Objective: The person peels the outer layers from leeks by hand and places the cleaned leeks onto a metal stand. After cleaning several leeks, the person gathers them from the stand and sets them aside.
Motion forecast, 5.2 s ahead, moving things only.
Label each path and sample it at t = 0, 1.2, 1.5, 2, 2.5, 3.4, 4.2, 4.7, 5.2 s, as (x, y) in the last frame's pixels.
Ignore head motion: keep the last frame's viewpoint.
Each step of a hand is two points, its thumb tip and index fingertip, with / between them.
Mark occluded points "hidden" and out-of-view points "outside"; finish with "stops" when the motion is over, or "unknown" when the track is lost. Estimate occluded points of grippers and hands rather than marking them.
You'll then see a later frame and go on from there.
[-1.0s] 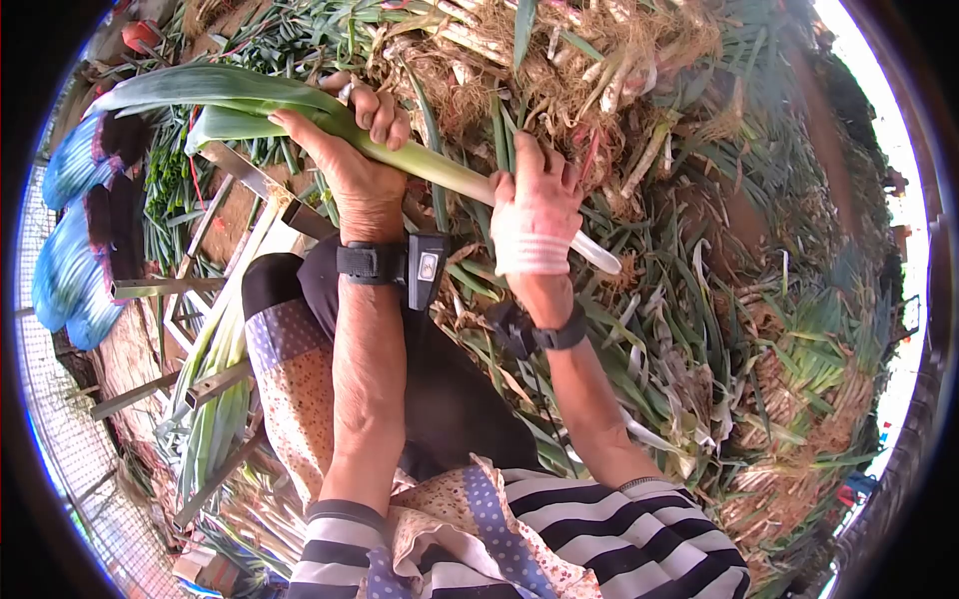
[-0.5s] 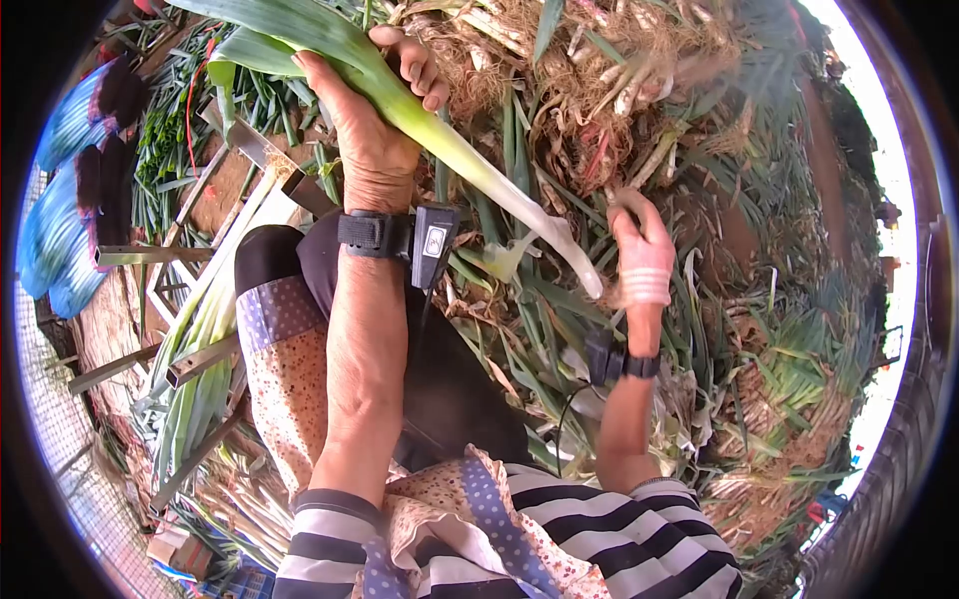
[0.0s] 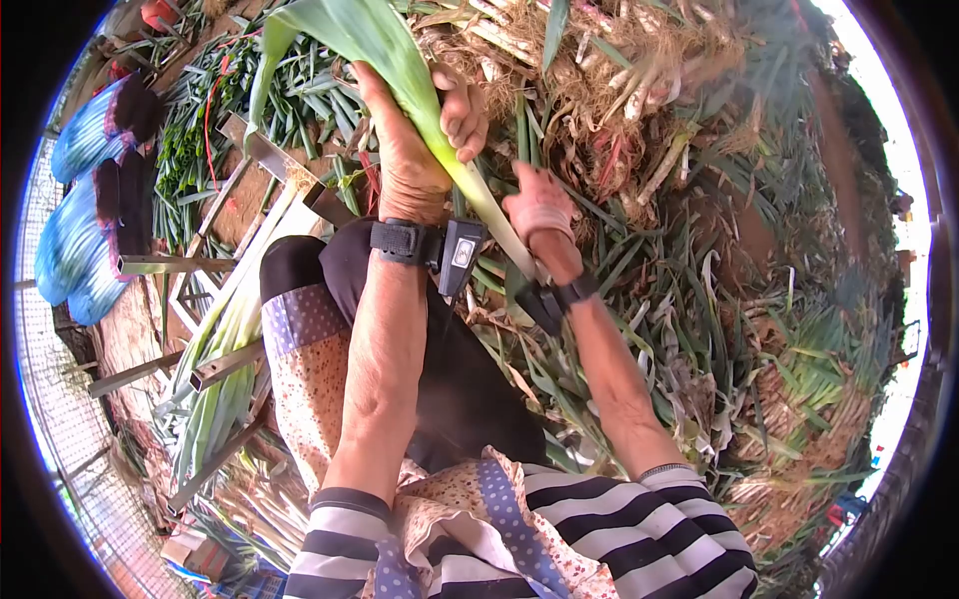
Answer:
leek with white stalk and green leaves: (454, 162) (475, 173) (484, 182) (473, 172) (467, 166) (497, 184) (508, 182) (507, 171) (503, 172)
left hand: (340, 72)/(446, 85) (368, 44)/(433, 56) (373, 44)/(430, 58) (339, 45)/(404, 52) (343, 45)/(412, 48) (342, 56)/(393, 50) (364, 62)/(397, 63) (347, 58)/(379, 53) (352, 52)/(390, 52)
right hand: (515, 195)/(523, 166) (542, 269)/(539, 250) (581, 330)/(589, 322) (630, 398)/(640, 374) (552, 295)/(583, 300) (616, 321)/(611, 305) (590, 307)/(614, 289) (661, 366)/(685, 332) (656, 348)/(664, 345)

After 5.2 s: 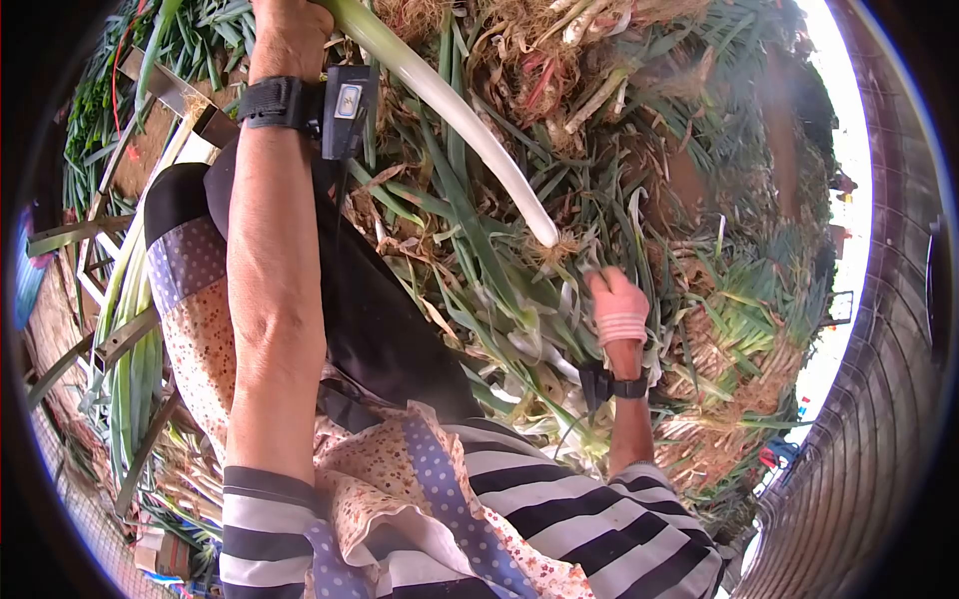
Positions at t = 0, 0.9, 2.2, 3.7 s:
leek with white stalk and green leaves: (420, 78) (391, 37) (382, 39) (383, 52)
right hand: (587, 280)/(595, 277) (558, 310)/(582, 290) (503, 211)/(523, 131) (522, 302)/(519, 285)

